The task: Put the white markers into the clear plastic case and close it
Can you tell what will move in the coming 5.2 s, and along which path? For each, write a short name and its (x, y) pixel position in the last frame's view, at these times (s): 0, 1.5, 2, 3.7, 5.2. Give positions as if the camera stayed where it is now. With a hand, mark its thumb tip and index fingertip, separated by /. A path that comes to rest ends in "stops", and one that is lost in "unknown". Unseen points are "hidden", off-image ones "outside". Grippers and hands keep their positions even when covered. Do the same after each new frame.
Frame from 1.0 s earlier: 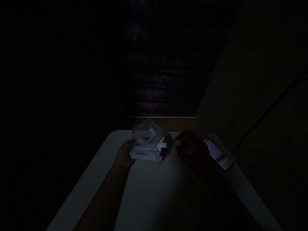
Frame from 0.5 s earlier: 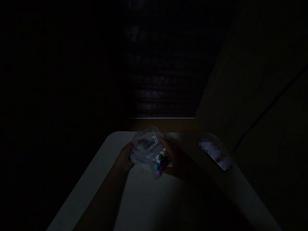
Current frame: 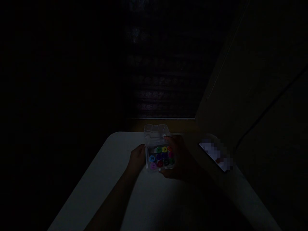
clear plastic marker case: (158, 156) (163, 153) (163, 149) stops
bunch of white markers: (159, 158) (163, 153) (163, 148) (162, 145) (162, 145)

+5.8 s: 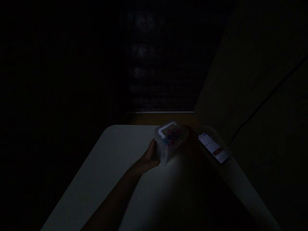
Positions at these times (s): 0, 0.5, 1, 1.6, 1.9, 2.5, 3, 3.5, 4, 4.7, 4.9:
clear plastic marker case: (169, 144) (165, 138) (162, 136) (162, 136) (162, 137) (162, 144) (165, 146) (164, 143) (163, 141) (153, 139) (152, 139)
bunch of white markers: (169, 142) (165, 137) (162, 135) (162, 135) (162, 136) (162, 142) (165, 144) (165, 141) (163, 139) (154, 139) (154, 139)
left hand: (163, 162)/(160, 137) (165, 155)/(161, 139) (163, 151)/(158, 136) (163, 153)/(159, 136) (162, 153)/(159, 136) (155, 159)/(162, 143) (158, 162)/(164, 146) (162, 161)/(163, 145) (162, 155)/(157, 139) (141, 137)/(136, 129) (140, 136)/(138, 129)

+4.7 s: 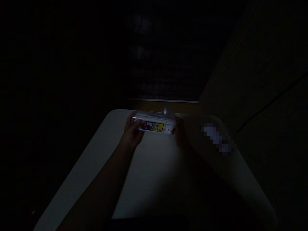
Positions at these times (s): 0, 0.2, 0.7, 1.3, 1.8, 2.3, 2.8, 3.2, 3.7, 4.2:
clear plastic marker case: (153, 123) (152, 123) (149, 121) (147, 120) (143, 120) (140, 119) (122, 118) (120, 119) (119, 117) (119, 116)
bunch of white markers: (154, 123) (154, 124) (153, 125) (157, 127) (165, 129) (166, 130) (165, 129) (165, 132) stops
left hand: (141, 120)/(136, 111) (139, 119)/(138, 112) (147, 125)/(143, 116) (146, 125)/(144, 117) (143, 124)/(142, 115) (140, 123)/(141, 116) (121, 124)/(120, 116) (117, 125)/(117, 117) (114, 121)/(120, 117) (116, 120)/(119, 115)
right hand: (178, 121)/(172, 119) (175, 123)/(171, 120) (171, 127)/(168, 121) (167, 136)/(169, 123) (170, 136)/(169, 123) (170, 137)/(168, 122) (179, 138)/(174, 124) (176, 141)/(173, 125) (170, 150)/(169, 124) (170, 155)/(169, 125)

